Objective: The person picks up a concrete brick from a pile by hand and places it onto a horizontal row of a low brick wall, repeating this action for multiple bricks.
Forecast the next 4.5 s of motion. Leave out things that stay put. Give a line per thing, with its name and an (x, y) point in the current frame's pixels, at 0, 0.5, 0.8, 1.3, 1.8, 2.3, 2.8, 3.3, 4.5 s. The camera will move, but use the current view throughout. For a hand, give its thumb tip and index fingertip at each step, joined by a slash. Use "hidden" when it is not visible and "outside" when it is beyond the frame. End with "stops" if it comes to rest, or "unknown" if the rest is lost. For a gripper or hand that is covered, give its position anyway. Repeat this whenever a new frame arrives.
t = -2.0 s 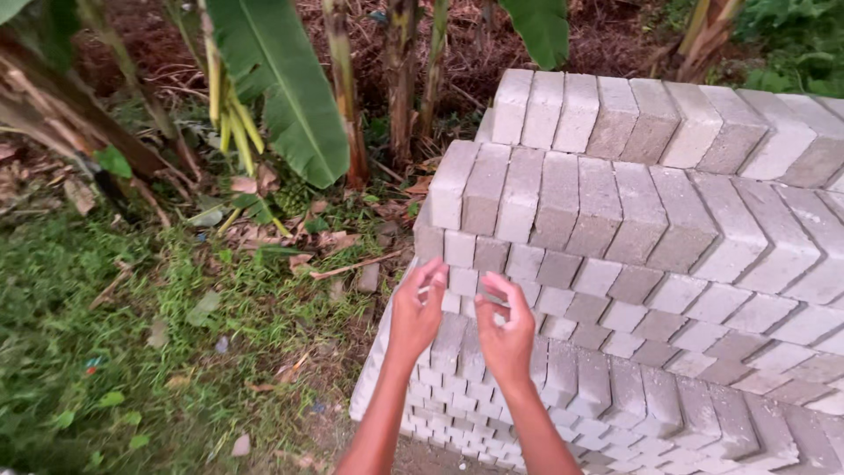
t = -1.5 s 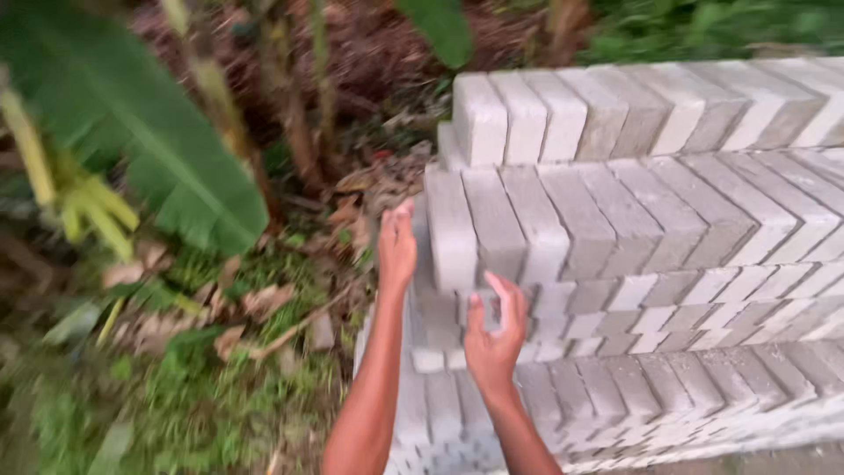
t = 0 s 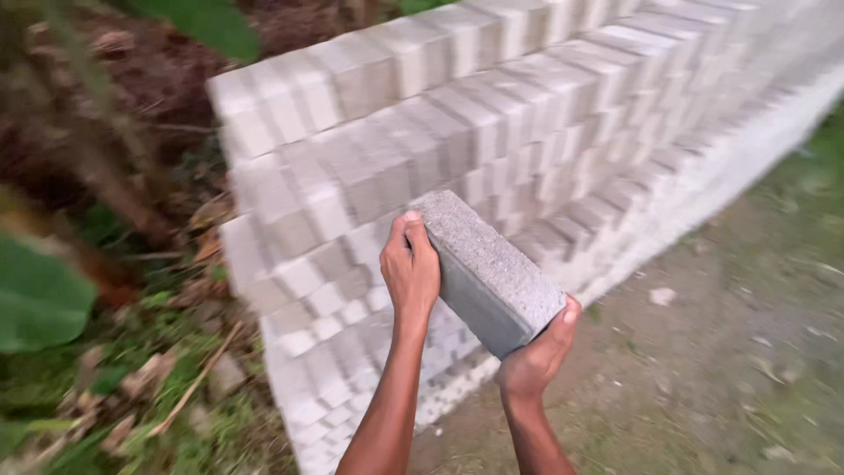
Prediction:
pale grey concrete brick: (485, 273) (754, 190) (792, 111) (799, 26) outside outside outside outside hidden
left hand: (410, 219)/(424, 231) (682, 133)/(674, 154) (741, 61)/(731, 78) outside/(741, 8) outside outside/(714, 17) outside/(669, 11) outside/(642, 3) (672, 151)/(657, 157)
right hand: (575, 315)/(548, 294) outside/(811, 212) outside/(839, 132) outside/(843, 39) (737, 12)/outside (721, 21)/(718, 1) (687, 4)/outside outside (667, 164)/(643, 156)

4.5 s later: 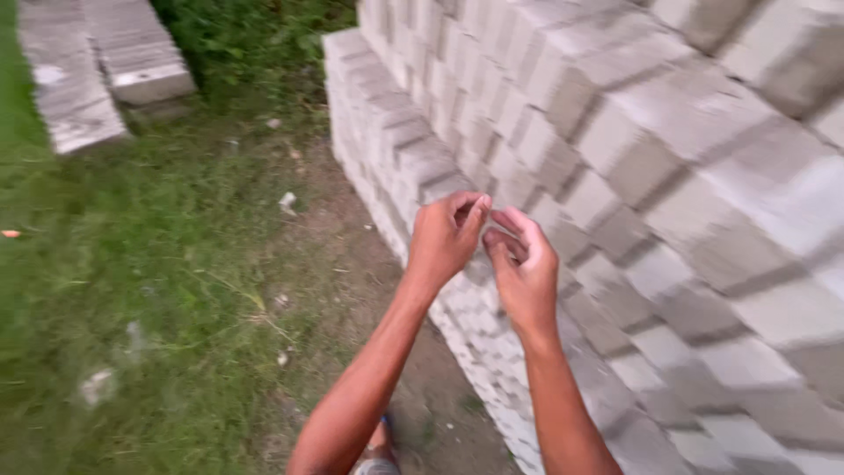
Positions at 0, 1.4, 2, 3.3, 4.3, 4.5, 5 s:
grey concrete brick: hidden outside outside outside (795, 442) outside outside
left hand: (485, 202)/(487, 200) outside outside outside outside outside outside
right hand: (492, 235)/(510, 209) outside outside outside (672, 356)/outside outside outside

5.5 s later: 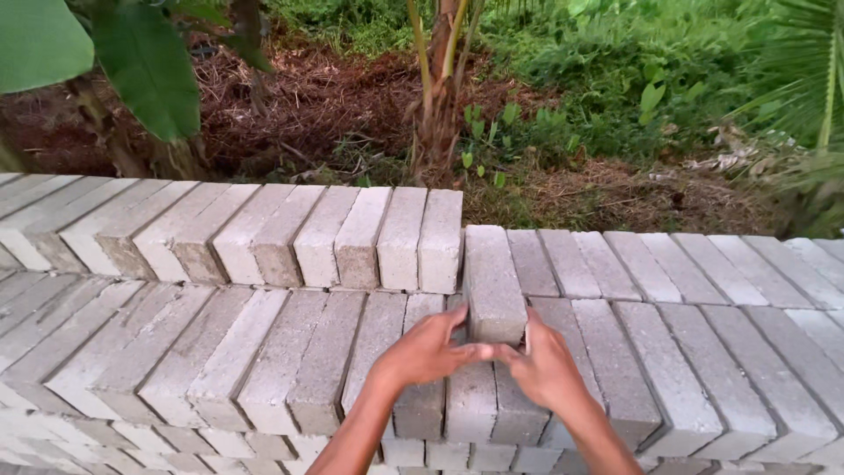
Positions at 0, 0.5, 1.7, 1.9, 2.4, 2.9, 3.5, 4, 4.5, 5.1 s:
grey concrete brick: (493, 281) (482, 243) stops
left hand: (495, 354)/(466, 299) (468, 287)/(454, 281) (398, 332)/(377, 307) (286, 427)/(278, 419) outside outside outside outside outside outside
right hand: (488, 347)/(508, 314) (488, 294)/(495, 275) (429, 346)/(440, 298) (309, 448)/(313, 393) outside outside outside outside outside outside

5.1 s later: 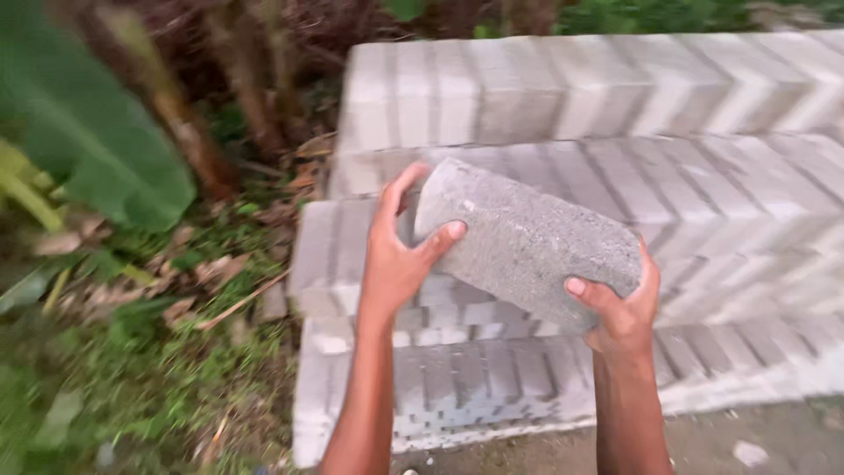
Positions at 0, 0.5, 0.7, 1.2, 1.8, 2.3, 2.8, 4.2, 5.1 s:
grey concrete brick: (527, 244) outside outside outside outside outside outside outside outside
left hand: (464, 228)/(420, 165) outside outside outside outside outside outside outside outside
right hand: (566, 283)/(599, 238) outside outside outside outside outside outside outside outside

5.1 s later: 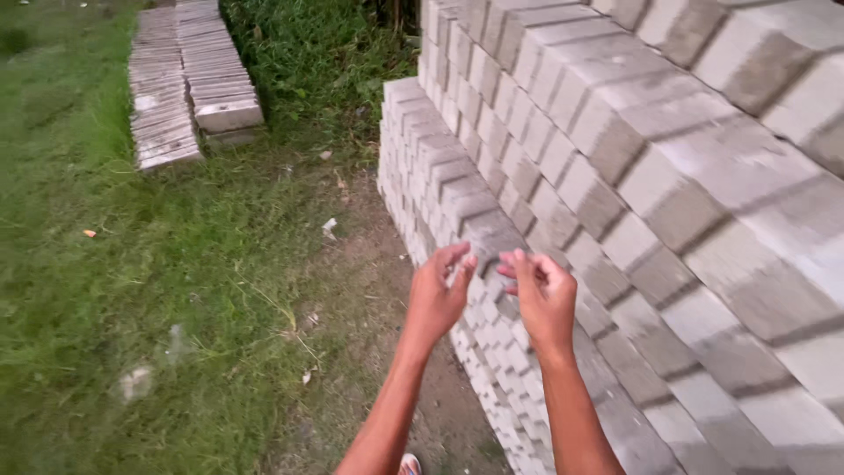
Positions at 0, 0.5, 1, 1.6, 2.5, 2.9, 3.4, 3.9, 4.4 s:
grey concrete brick: hidden (512, 20) (512, 20) (512, 42) (489, 64) (558, 245) outside outside outside
left hand: (472, 258)/(470, 245) (454, 123)/(452, 118) (470, 19)/(458, 12) (492, 46)/(484, 28) (444, 33)/(476, 10) (558, 186)/(620, 171) outside outside unknown
right hand: (516, 252)/(509, 259) (477, 129)/(489, 116) (475, 47)/(483, 41) (481, 73)/(490, 74) (480, 93)/(525, 78) (522, 264)/(562, 300) outside unknown

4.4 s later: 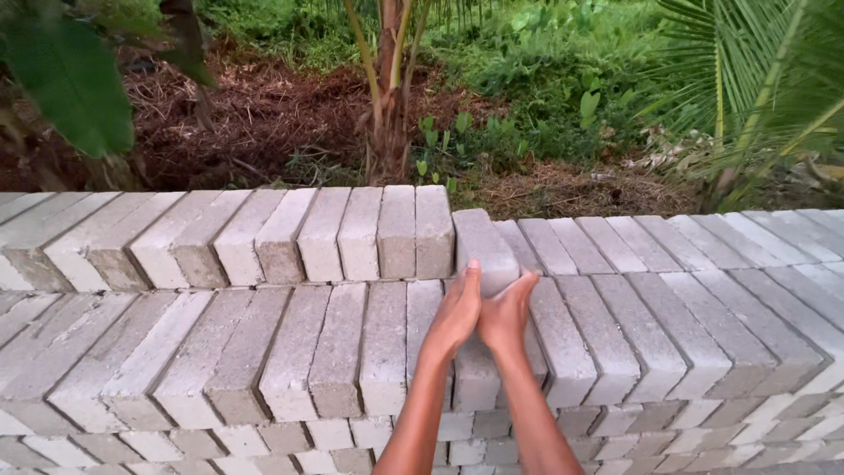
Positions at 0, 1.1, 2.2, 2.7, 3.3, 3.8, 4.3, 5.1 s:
grey concrete brick: (485, 251) (470, 222) (472, 238) (472, 238) hidden hidden hidden hidden
left hand: (479, 251)/(471, 265) (457, 262)/(455, 275) (465, 292)/(458, 288) (458, 297)/(440, 285) outside outside outside outside
right hand: (469, 285)/(516, 270) (458, 261)/(487, 232) (471, 287)/(493, 257) (462, 302)/(465, 277) outside outside outside outside

